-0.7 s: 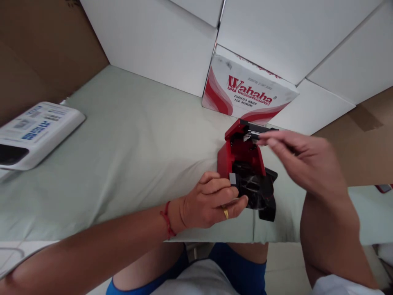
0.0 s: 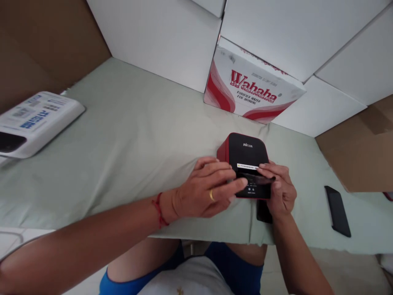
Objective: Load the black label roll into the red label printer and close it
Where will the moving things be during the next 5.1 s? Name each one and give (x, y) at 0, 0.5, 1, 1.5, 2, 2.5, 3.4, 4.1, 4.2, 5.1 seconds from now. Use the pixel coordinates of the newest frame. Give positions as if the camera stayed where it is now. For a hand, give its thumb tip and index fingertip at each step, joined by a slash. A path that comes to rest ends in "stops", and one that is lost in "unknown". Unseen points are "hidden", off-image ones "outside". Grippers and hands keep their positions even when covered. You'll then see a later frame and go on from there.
black label roll: (253, 178) (253, 178) (253, 178) (249, 182) (243, 162) (294, 176) (292, 183) stops
black label roll: (264, 211) (264, 211) (264, 211) (264, 211) (264, 211) (264, 211) (269, 183) (245, 162) (244, 161) (242, 167)
left hand: (233, 193)/(245, 184) (226, 174)/(246, 152) (231, 181)/(236, 146) (234, 178)/(226, 130) (209, 145)/(213, 141) (209, 167)/(211, 170) (212, 157)/(211, 147) (207, 158)/(211, 150) (206, 158)/(211, 149) (238, 199)/(253, 205)

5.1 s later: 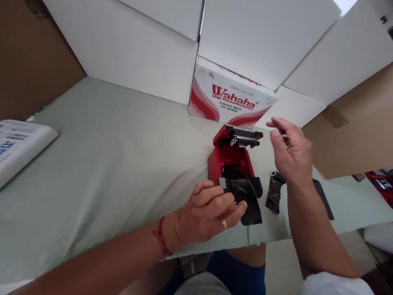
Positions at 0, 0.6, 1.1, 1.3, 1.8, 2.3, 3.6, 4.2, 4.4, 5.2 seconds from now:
black label roll: (277, 182) (277, 182) (277, 182) (277, 182) (277, 182) (277, 182) (277, 182) (280, 183) (302, 196) (237, 176)
black label roll: (232, 173) (248, 196) (253, 194) (253, 194) (245, 197) (238, 176) (259, 185) (252, 215) stops
left hand: (232, 204)/(246, 208) (233, 201)/(248, 201) (222, 182)/(238, 162) (223, 184)/(227, 152) (225, 185)/(212, 137) (221, 183)/(216, 140) (200, 169)/(202, 171) (201, 167)/(204, 164) (202, 169)/(207, 165) (231, 203)/(243, 198)
right hand: (270, 133)/(265, 121) (261, 178)/(245, 169) (259, 185)/(253, 164) (261, 186)/(257, 164) (241, 217)/(241, 191) (260, 210)/(246, 195) (270, 177)/(264, 172) (282, 181)/(278, 178) (302, 199)/(283, 191) (233, 170)/(231, 177)

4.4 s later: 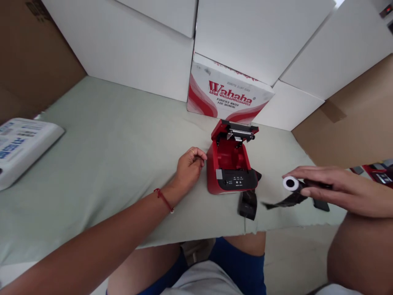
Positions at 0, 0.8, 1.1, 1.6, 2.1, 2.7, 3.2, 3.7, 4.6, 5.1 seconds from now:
black label roll: (295, 186) (234, 170) (231, 169) (237, 176) (237, 176) (238, 181) (230, 159) (242, 171) (262, 192) (262, 192)
black label roll: (254, 184) (254, 184) (254, 184) (254, 184) (254, 184) (254, 184) (254, 184) (254, 184) (257, 176) (273, 193)
left hand: (201, 164)/(205, 160) (227, 194)/(239, 188) (227, 194)/(236, 198) (227, 199)/(236, 195) (219, 175)/(228, 155) (224, 178)/(210, 133) (214, 160)/(207, 137) (199, 167)/(201, 168) (201, 169)/(205, 169) (201, 171)/(206, 170)
right hand: (294, 189)/(277, 182) (230, 164)/(229, 170) (246, 133)/(238, 128) (250, 169)/(238, 163) (257, 176)/(241, 167) (248, 185)/(240, 180) (253, 159)/(246, 153) unknown

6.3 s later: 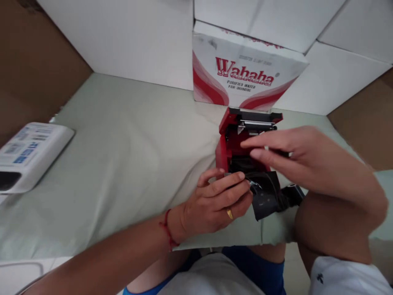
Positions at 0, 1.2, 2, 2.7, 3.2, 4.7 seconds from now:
red label printer with black lid: (246, 156) (243, 165) (247, 163) (245, 160) stops
black label roll: (247, 168) (261, 190) (258, 192) (245, 172) (249, 158) (272, 224)
left hand: (241, 199)/(252, 200) (217, 166)/(240, 159) (234, 179)/(218, 125) (236, 178)/(223, 129) (212, 164)/(212, 162) (212, 157)/(212, 151)
right hand: (253, 149)/(241, 151) (274, 176)/(256, 160) (263, 208)/(256, 192) (268, 181)/(257, 178) (251, 158)/(245, 154) (296, 192)/(302, 183)

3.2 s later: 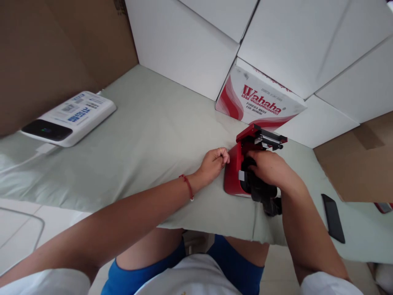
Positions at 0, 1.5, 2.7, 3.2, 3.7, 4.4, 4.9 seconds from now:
black label roll: (274, 206) (282, 204) (291, 200) (310, 213) (287, 199) (252, 167) (253, 173)
black label roll: (252, 166) (268, 214) stops
left hand: (224, 163)/(225, 161) (225, 157)/(226, 152) (227, 160)/(227, 156) (225, 160)/(228, 155) (224, 158)/(229, 154) (244, 198)/(263, 186) (248, 195)/(258, 195)
right hand: (254, 166)/(249, 162) (283, 203)/(288, 197) (292, 198)/(296, 194) (312, 205)/(309, 202) (300, 206)/(272, 191) (253, 165)/(244, 164) unknown

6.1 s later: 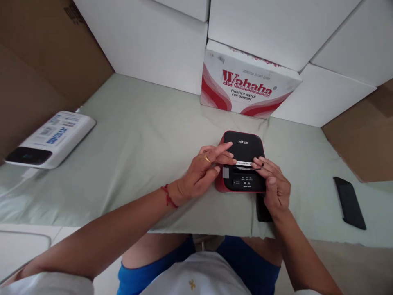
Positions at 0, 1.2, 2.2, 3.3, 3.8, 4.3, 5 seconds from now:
black label roll: (244, 168) (242, 185) (245, 154) (289, 187) (284, 217) stops
black label roll: (263, 210) (263, 210) (263, 210) (263, 210) (270, 176) (287, 195) (238, 160)
left hand: (222, 171)/(234, 145) (227, 174)/(217, 130) (229, 170)/(224, 133) unknown
right hand: (268, 178)/(250, 167) (254, 201)/(244, 186) (251, 159)/(246, 153) (289, 176)/(282, 176) (268, 175)/(263, 163) (287, 200)/(275, 188) (240, 160)/(233, 159)

